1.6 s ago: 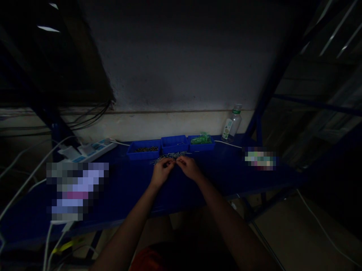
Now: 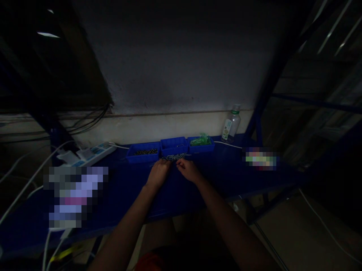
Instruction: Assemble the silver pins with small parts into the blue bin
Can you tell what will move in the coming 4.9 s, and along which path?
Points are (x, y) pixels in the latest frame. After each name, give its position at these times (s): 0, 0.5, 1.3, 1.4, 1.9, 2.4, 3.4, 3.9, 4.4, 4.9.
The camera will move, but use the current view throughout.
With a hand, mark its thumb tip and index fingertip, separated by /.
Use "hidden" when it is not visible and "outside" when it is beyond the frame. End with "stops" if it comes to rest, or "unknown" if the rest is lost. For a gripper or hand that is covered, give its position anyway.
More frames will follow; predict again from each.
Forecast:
silver pin: hidden hidden hidden hidden hidden hidden (174, 167) (176, 165) (175, 163) (155, 153)

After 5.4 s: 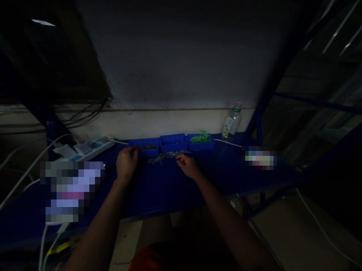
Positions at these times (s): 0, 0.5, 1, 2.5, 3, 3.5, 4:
silver pin: hidden hidden (173, 159) (174, 161) (175, 162) (152, 147) hidden
left hand: (138, 150)/(138, 148) (168, 155)/(167, 157) (173, 156)/(172, 151) (175, 163)/(176, 162) (174, 162)/(175, 160) (154, 148)/(152, 148) (168, 158)/(168, 159)

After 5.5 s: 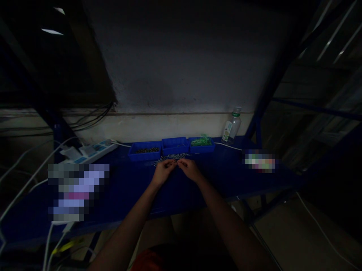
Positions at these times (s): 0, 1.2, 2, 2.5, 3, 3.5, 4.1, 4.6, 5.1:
left hand: (176, 164)/(177, 161) (176, 164)/(177, 162) (150, 146)/(148, 146) (166, 157)/(163, 159) (166, 157)/(164, 157) (168, 153)/(166, 153) (175, 167)/(177, 166) stops
right hand: (179, 163)/(176, 164) (178, 164)/(176, 165) (178, 164)/(178, 162) (181, 164)/(186, 167) (178, 165)/(181, 167) (178, 164)/(181, 166) (177, 165)/(176, 166) stops

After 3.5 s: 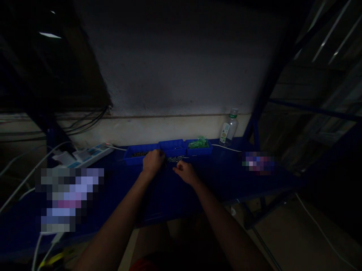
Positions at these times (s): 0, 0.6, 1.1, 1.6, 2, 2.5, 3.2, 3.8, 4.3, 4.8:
left hand: (165, 156)/(163, 156) (172, 171)/(174, 169) (172, 171)/(174, 171) (172, 171)/(174, 171) (172, 169)/(173, 169) (171, 168)/(172, 168) (171, 168)/(172, 169) (170, 171)/(172, 172) (145, 150)/(143, 150) (164, 163)/(163, 164)
right hand: (174, 168)/(178, 170) (174, 169)/(173, 170) (174, 169)/(172, 167) (172, 172)/(172, 167) (173, 169)/(172, 168) (173, 168)/(173, 166) stops

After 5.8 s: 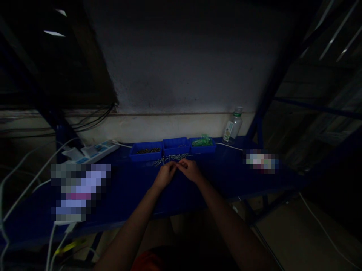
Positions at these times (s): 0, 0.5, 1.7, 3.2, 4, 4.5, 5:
silver pin: (176, 164) (177, 164) (162, 154) hidden hidden hidden hidden
left hand: (177, 166)/(179, 167) (177, 165)/(179, 165) (163, 155)/(164, 155) (166, 156)/(164, 158) (169, 156)/(167, 157) (175, 165)/(176, 165) (177, 169)/(179, 170)

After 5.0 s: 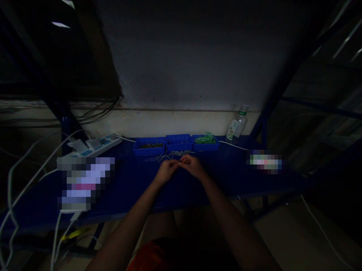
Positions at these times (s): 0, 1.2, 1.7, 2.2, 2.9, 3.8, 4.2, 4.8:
left hand: (180, 164)/(181, 166) (154, 156)/(152, 156) (162, 158)/(163, 161) (171, 158)/(171, 159) (177, 162)/(178, 162) (157, 168)/(155, 172) (173, 162)/(172, 164) (177, 165)/(178, 164)
right hand: (180, 163)/(181, 161) (190, 158)/(189, 156) (187, 156)/(186, 157) (183, 159)/(183, 159) (180, 164)/(179, 164) (182, 163)/(181, 162) (182, 162)/(181, 162) (179, 166)/(179, 166)

